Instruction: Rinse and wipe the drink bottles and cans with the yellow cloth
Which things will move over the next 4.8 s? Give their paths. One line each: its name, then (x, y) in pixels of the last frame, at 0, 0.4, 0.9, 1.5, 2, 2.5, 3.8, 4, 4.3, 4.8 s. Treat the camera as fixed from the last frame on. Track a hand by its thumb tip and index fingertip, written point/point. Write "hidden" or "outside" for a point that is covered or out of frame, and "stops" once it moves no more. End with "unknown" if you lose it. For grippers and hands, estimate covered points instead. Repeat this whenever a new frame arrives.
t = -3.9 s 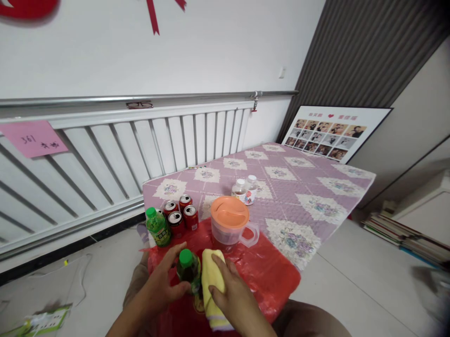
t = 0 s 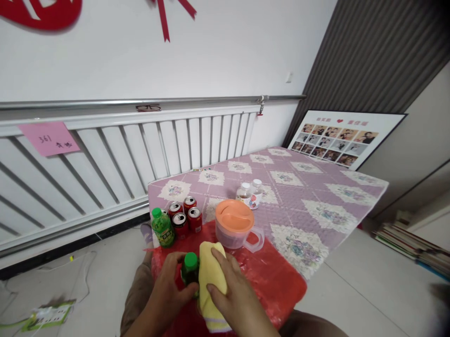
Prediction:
yellow cloth: (212, 283) (213, 296) (210, 280) (219, 287) (211, 289) (214, 281) (212, 293) (215, 292) (213, 280) (214, 295)
left hand: (189, 283)/(189, 257) (186, 281)/(191, 253) (190, 282)/(190, 257) (186, 285)/(190, 250) (185, 282)/(191, 254) (189, 281)/(189, 256) (187, 280)/(191, 254) (185, 280)/(192, 249) (190, 279)/(189, 254) (183, 281)/(192, 250)
right hand: (216, 285)/(214, 250) (218, 304)/(213, 268) (214, 283)/(212, 248) (222, 292)/(219, 258) (215, 294)/(212, 260) (217, 284)/(216, 250) (217, 300)/(212, 263) (221, 299)/(216, 264) (217, 284)/(214, 248) (221, 303)/(214, 267)

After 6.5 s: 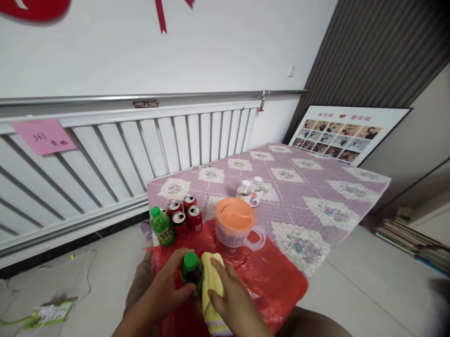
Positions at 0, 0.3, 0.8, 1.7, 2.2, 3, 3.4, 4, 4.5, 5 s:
yellow cloth: (213, 290) (216, 284) (213, 291) (214, 294) (210, 285) (211, 280) (212, 291) (212, 281) (214, 293) (210, 281)
right hand: (216, 293)/(213, 259) (218, 287)/(216, 254) (216, 294)/(213, 260) (217, 297)/(211, 262) (215, 289)/(209, 251) (215, 288)/(211, 251) (218, 300)/(213, 265) (216, 286)/(212, 249) (221, 302)/(214, 267) (216, 286)/(209, 248)

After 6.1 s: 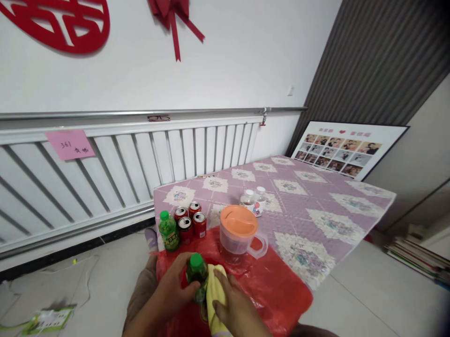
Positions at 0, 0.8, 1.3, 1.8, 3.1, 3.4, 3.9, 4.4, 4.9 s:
green tea bottle: (198, 274) (196, 284) (197, 280) (200, 277) (197, 279) stops
yellow cloth: (216, 297) (217, 307) (216, 288) (222, 296) (216, 294) (218, 298) (216, 290) (218, 293) (217, 299)
left hand: (193, 283)/(200, 258) (195, 285)/(194, 259) (197, 285)/(199, 258) (194, 287)/(194, 252) (191, 289)/(196, 261) (189, 288)/(199, 255) (188, 289)/(199, 258) (194, 287)/(191, 254) (191, 287)/(195, 259)
right hand: (222, 304)/(215, 269) (220, 306)/(215, 269) (222, 290)/(216, 252) (226, 302)/(220, 266) (224, 300)/(214, 265) (225, 306)/(215, 269) (221, 295)/(214, 259) (225, 298)/(216, 262) (225, 307)/(215, 270)

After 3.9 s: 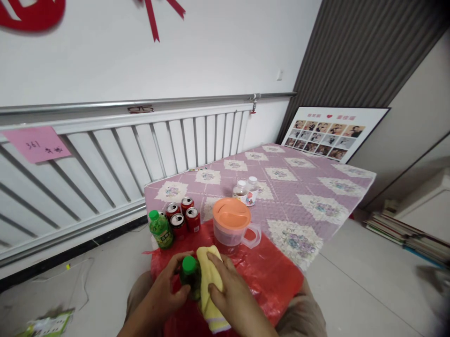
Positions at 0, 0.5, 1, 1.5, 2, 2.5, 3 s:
yellow cloth: (211, 286) (213, 288) (212, 293) (208, 278) (235, 288) (265, 278) (268, 279)
left hand: (181, 288)/(192, 255) (188, 286)/(183, 252) (184, 286)/(188, 258) (191, 286)/(189, 259) (188, 286)/(186, 260) stops
right hand: (216, 290)/(207, 255) (220, 292)/(210, 257) (221, 301)/(209, 265) (217, 286)/(204, 250) (245, 299)/(233, 263) (269, 291)/(259, 261) (255, 279)/(254, 258)

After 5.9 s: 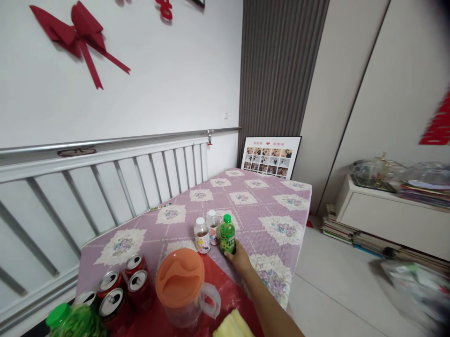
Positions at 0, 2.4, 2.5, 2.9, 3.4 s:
green tea bottle: (227, 236) (208, 238) stops
green tea bottle: (74, 323) (72, 320) (66, 322) outside outside

